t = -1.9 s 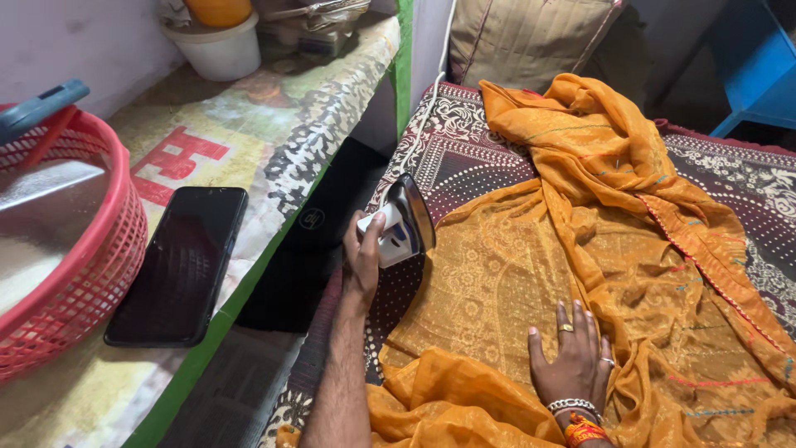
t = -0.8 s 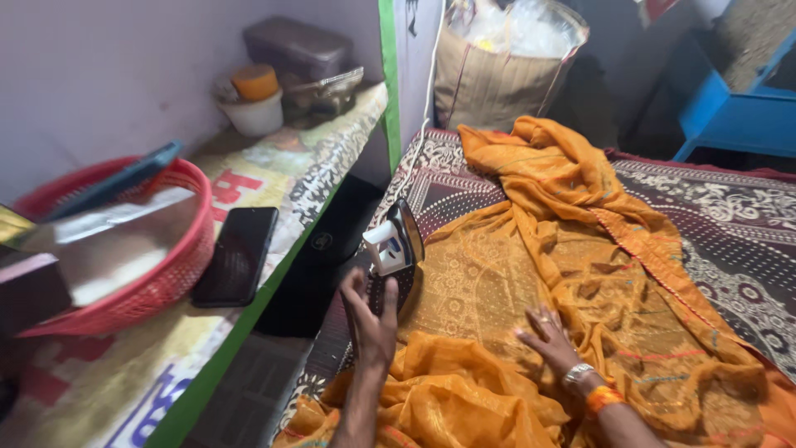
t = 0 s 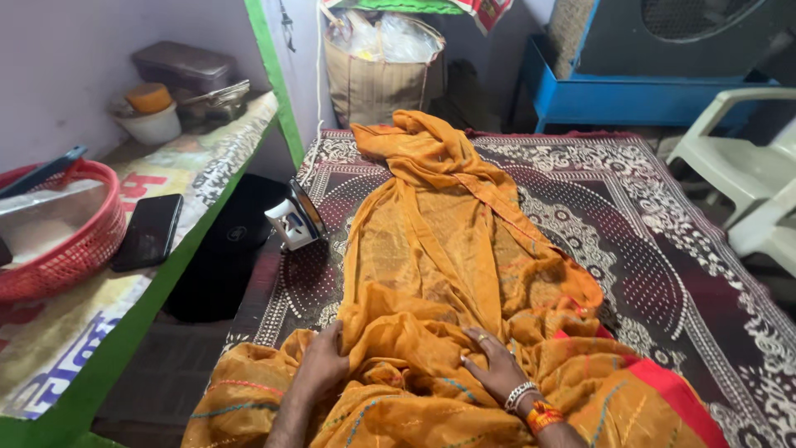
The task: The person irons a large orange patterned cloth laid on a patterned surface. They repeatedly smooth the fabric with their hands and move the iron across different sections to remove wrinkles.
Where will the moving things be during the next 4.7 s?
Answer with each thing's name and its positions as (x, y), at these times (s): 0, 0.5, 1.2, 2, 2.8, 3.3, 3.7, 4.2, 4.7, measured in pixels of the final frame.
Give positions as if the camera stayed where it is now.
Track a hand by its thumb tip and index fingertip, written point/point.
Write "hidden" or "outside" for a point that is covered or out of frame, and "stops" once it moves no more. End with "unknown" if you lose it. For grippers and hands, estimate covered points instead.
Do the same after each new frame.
large orange patterned cloth: (429, 299) (445, 317) (462, 309) (454, 295) (457, 307) (443, 286) (440, 274) (431, 268) (447, 269)
left hand: (365, 348)/(351, 331) (378, 374)/(360, 352) (384, 375)/(365, 321) (376, 355)/(364, 309) (311, 311)/(307, 274) (325, 321)/(313, 308) (334, 288)/(320, 270) (332, 285)/(307, 281) (271, 276)/(272, 286)
right hand: (465, 360)/(467, 330) (476, 350)/(489, 321) (486, 370)/(489, 332) (491, 358)/(490, 323) (455, 287)/(480, 258) (505, 246)/(515, 233) (522, 273)/(541, 251) (548, 280)/(558, 271) (647, 282)/(669, 281)

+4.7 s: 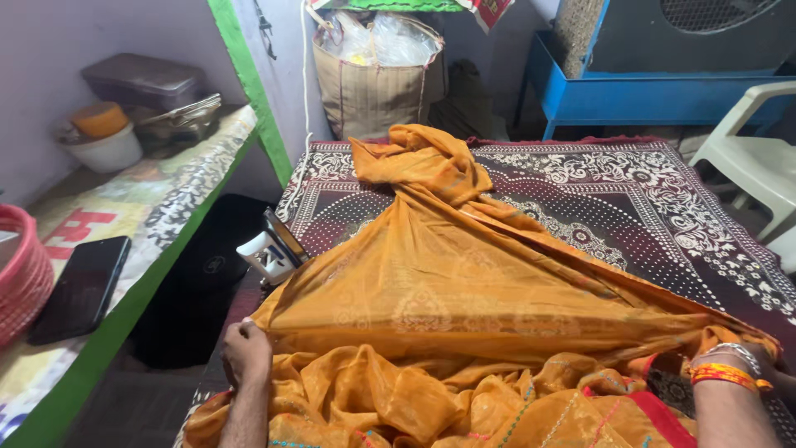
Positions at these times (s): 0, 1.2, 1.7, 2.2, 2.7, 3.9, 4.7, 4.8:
large orange patterned cloth: (448, 305) (444, 317) (446, 322) (449, 302) (449, 276) (463, 267) (462, 304) (458, 315)
left hand: (247, 317)/(250, 327) (307, 395)/(291, 336) (330, 352)/(298, 326) (381, 257)/(370, 249) (411, 197)/(411, 187) (417, 244)/(390, 220) (357, 344)/(327, 296) (355, 357)/(319, 308)
right hand: (680, 322)/(707, 320) (520, 383)/(563, 319) (503, 348)/(540, 301) (477, 319)/(500, 286) (454, 339)/(467, 293) (458, 305)/(474, 274) (471, 333)/(495, 293) (461, 354)/(481, 304)

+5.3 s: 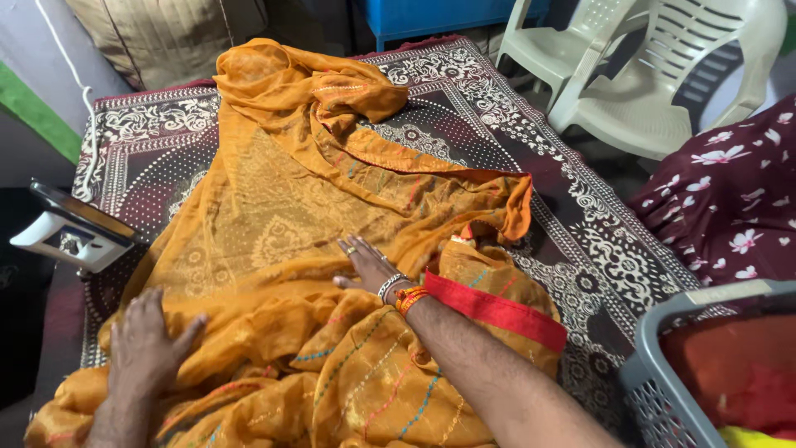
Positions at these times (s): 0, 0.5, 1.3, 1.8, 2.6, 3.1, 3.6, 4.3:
large orange patterned cloth: (323, 255) (318, 263) (318, 242) (317, 234) (325, 226) (317, 216) stops
left hand: (207, 319)/(154, 286) (215, 322)/(166, 304) (220, 312)/(191, 311) (228, 317)/(207, 351) (223, 322)/(169, 292) (224, 345)/(208, 294) (232, 302)/(196, 286) (229, 309)/(165, 282)
right hand: (333, 282)/(339, 238) (330, 267)/(336, 238) (332, 268)/(339, 239) (328, 279)/(343, 280) (363, 268)/(377, 259) (256, 259)/(266, 221) (305, 254)/(317, 224) (300, 257)/(314, 226)

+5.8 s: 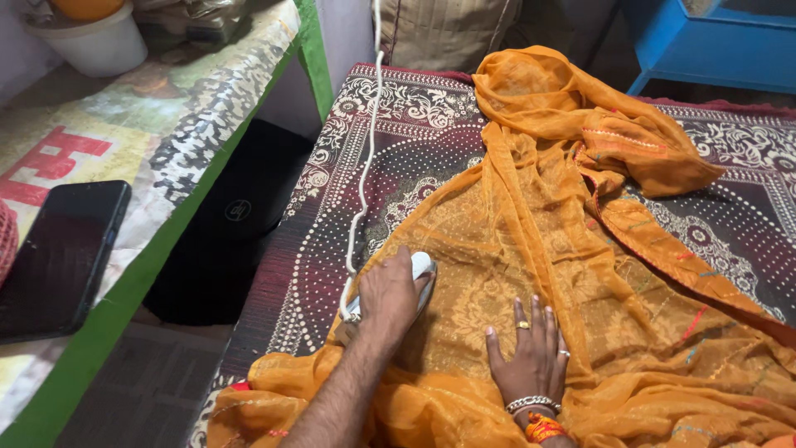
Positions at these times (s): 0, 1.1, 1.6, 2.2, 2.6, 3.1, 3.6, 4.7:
white electric iron: (398, 289) (387, 298) (415, 235) (401, 299) (419, 226) (409, 314) (455, 230) (479, 257)
large orange patterned cloth: (541, 268) (541, 268) (541, 268) (536, 282) (539, 274) (533, 282) (549, 275) (549, 275)
left hand: (430, 274)/(406, 261) (409, 270)/(384, 264) (437, 212)/(417, 206) (425, 273)/(400, 265) (441, 206)/(421, 202) (433, 291)/(408, 283) (475, 211)/(462, 204) (496, 238)/(482, 232)
right hand: (490, 331)/(519, 298) (486, 332)/(514, 298) (490, 333)/(517, 299) (454, 294)/(475, 254) (457, 300)/(478, 262) (494, 297)/(515, 257) (504, 308)/(523, 265) (519, 306)/(537, 265)

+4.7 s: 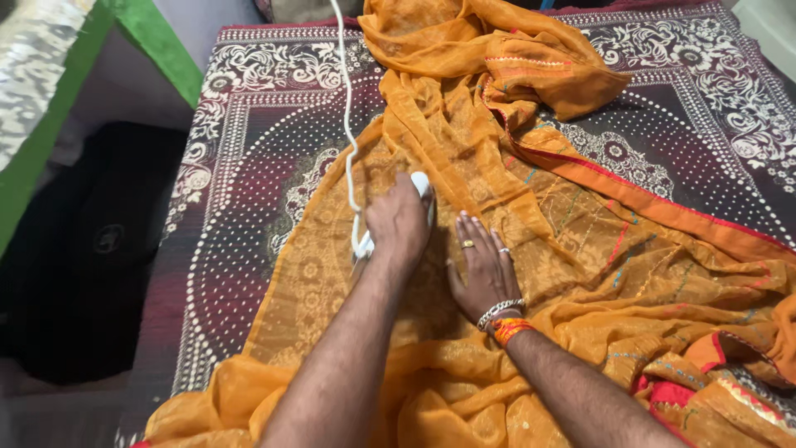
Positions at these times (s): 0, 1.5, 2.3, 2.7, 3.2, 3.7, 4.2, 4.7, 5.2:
white electric iron: (403, 220) (402, 235) (344, 241) (338, 220) (300, 302) (283, 275) (276, 266) (276, 270) (288, 271)
large orange patterned cloth: (479, 236) (479, 236) (479, 236) (479, 236) (479, 236) (479, 236) (470, 226) (457, 232) (475, 224)
left hand: (416, 196)/(401, 193) (420, 206)/(407, 206) (361, 218)/(338, 210) (356, 192)/(332, 188) (315, 267)/(289, 274) (295, 244)/(280, 257) (285, 244)/(276, 246) (287, 245)/(277, 251) (298, 247)/(286, 248)
right hand: (450, 262)/(459, 216) (451, 257)/(461, 217) (446, 259)/(455, 221) (448, 260)/(455, 221) (453, 255)/(460, 219) (457, 255)/(461, 207) (379, 174)/(364, 157) (381, 161)/(348, 146) (403, 195)/(387, 178)

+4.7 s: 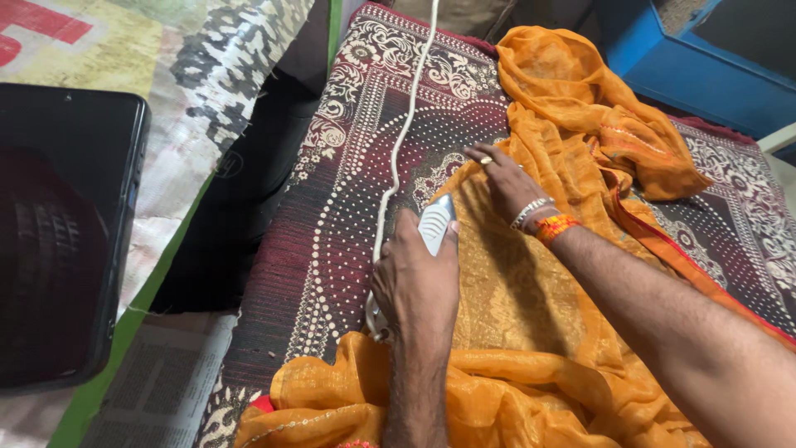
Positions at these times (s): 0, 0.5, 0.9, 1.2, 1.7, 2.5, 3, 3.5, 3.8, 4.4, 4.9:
white electric iron: (423, 253) (424, 257) (426, 261) (429, 261) (427, 262) (408, 285) (400, 169) (383, 286) (392, 205) (415, 271) (425, 187)
large orange patterned cloth: (560, 268) (561, 264) (565, 264) (562, 264) (561, 263) (556, 246) stops
left hand: (449, 232)/(426, 235) (448, 237)/(424, 234) (451, 242)/(425, 238) (453, 245)/(428, 239) (455, 244)/(422, 232) (436, 272)/(416, 257) (418, 148)/(400, 143) (403, 268)/(378, 255) (408, 183)/(390, 176) (437, 256)/(420, 245) (439, 163)/(429, 156)
right hand: (497, 181)/(472, 156) (492, 217)/(481, 197) (481, 215)/(479, 203) (480, 217)/(480, 202) (464, 172)/(465, 165) (503, 264)/(513, 228) (494, 270)/(511, 229) (492, 265)/(507, 225) (495, 269)/(510, 228) stops

